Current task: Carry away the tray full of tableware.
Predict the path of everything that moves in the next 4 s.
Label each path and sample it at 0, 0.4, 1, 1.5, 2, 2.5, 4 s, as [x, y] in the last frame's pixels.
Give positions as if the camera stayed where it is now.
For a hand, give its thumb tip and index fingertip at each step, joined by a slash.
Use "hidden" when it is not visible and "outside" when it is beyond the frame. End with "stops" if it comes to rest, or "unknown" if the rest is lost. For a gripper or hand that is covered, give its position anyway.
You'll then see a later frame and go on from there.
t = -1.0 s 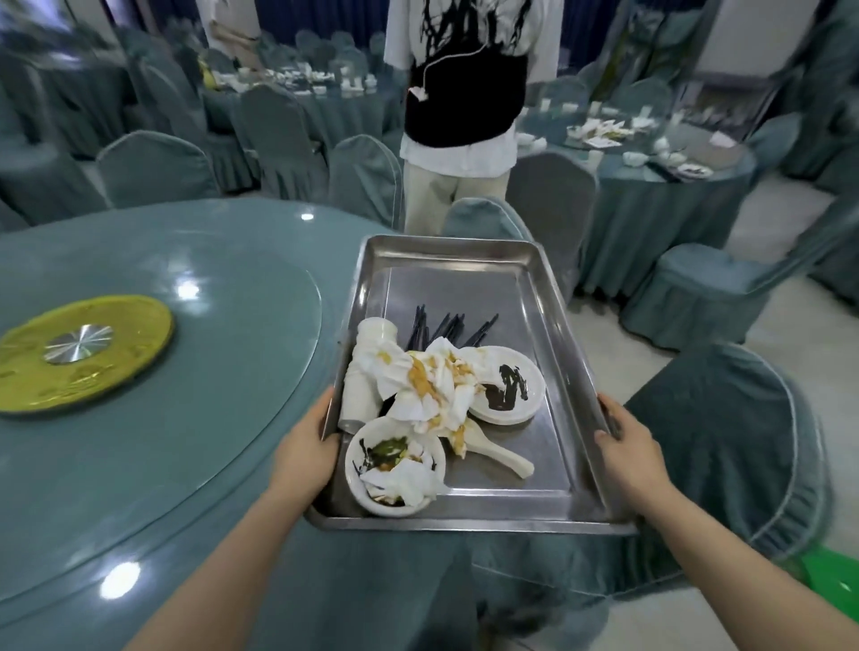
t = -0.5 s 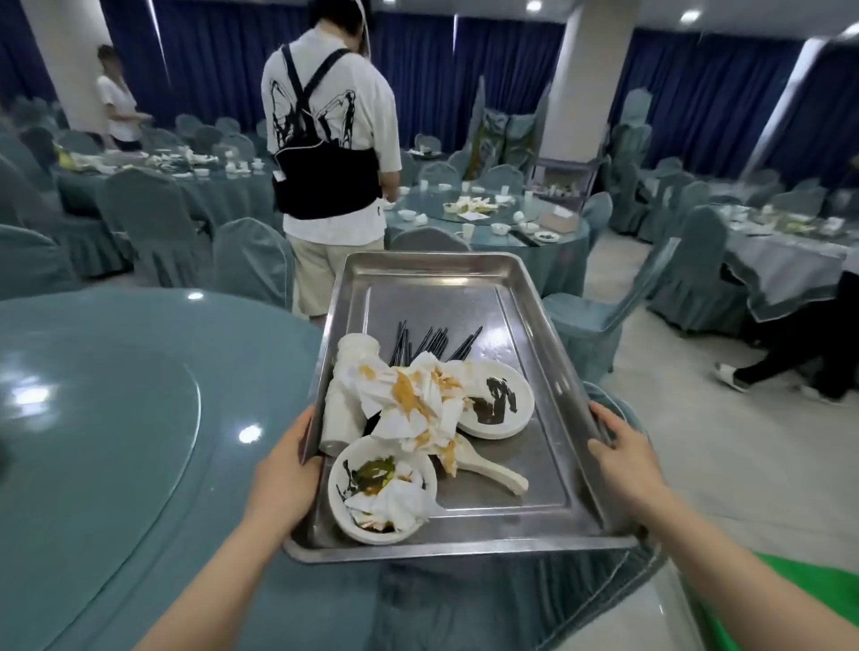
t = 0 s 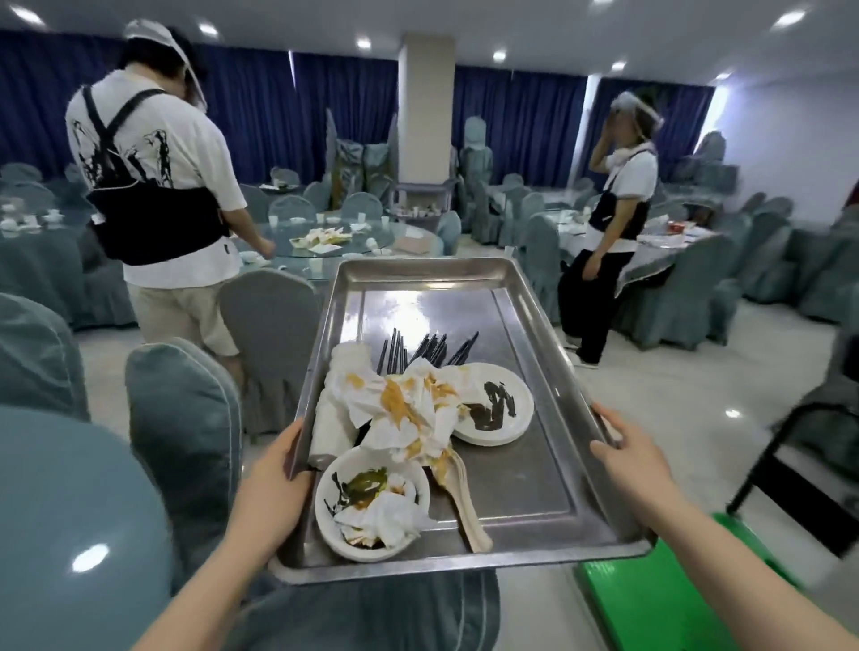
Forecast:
metal tray of dirty tableware: [443, 407] [559, 355] [566, 333] [560, 280] [559, 246] [567, 223] [505, 195]
left hand: [312, 464]/[313, 408] [467, 394]/[470, 357] [497, 354]/[490, 328] [507, 291]/[500, 275] [514, 251]/[511, 240] [532, 231]/[527, 222] [488, 200]/[484, 196]
right hand: [594, 445]/[587, 403] [675, 394]/[669, 363] [653, 361]/[651, 341] [625, 300]/[623, 288] [610, 265]/[612, 257] [609, 234]/[610, 227] [530, 199]/[529, 197]

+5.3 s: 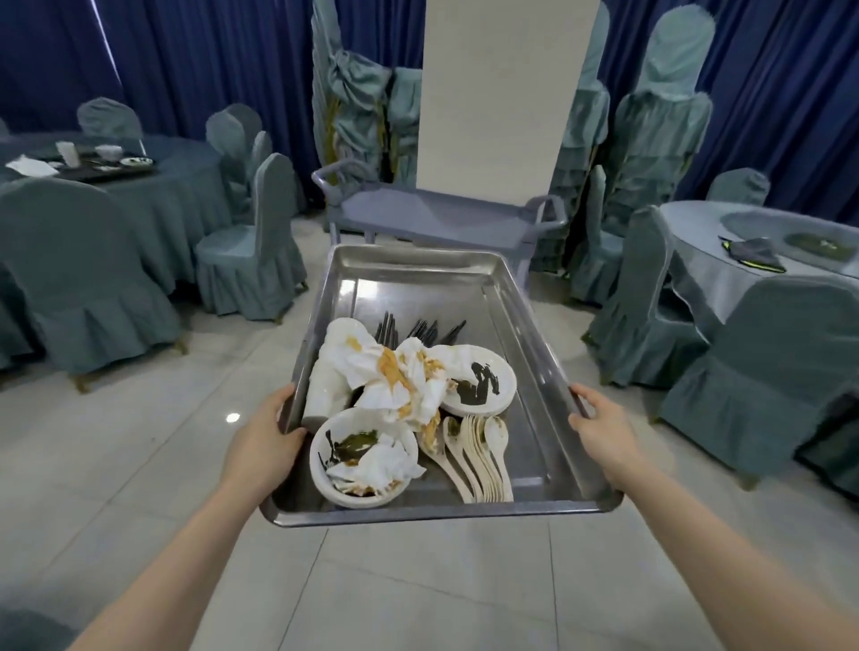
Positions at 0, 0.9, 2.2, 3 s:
metal tray of dirty tableware: [429, 376] [438, 227] [450, 207] [476, 198]
left hand: [301, 430]/[293, 384] [390, 249]/[385, 233] [449, 229]/[430, 222] [488, 219]/[461, 220]
right hand: [573, 415]/[568, 382] [503, 236]/[499, 227] [493, 212]/[487, 207] [498, 205]/[491, 198]

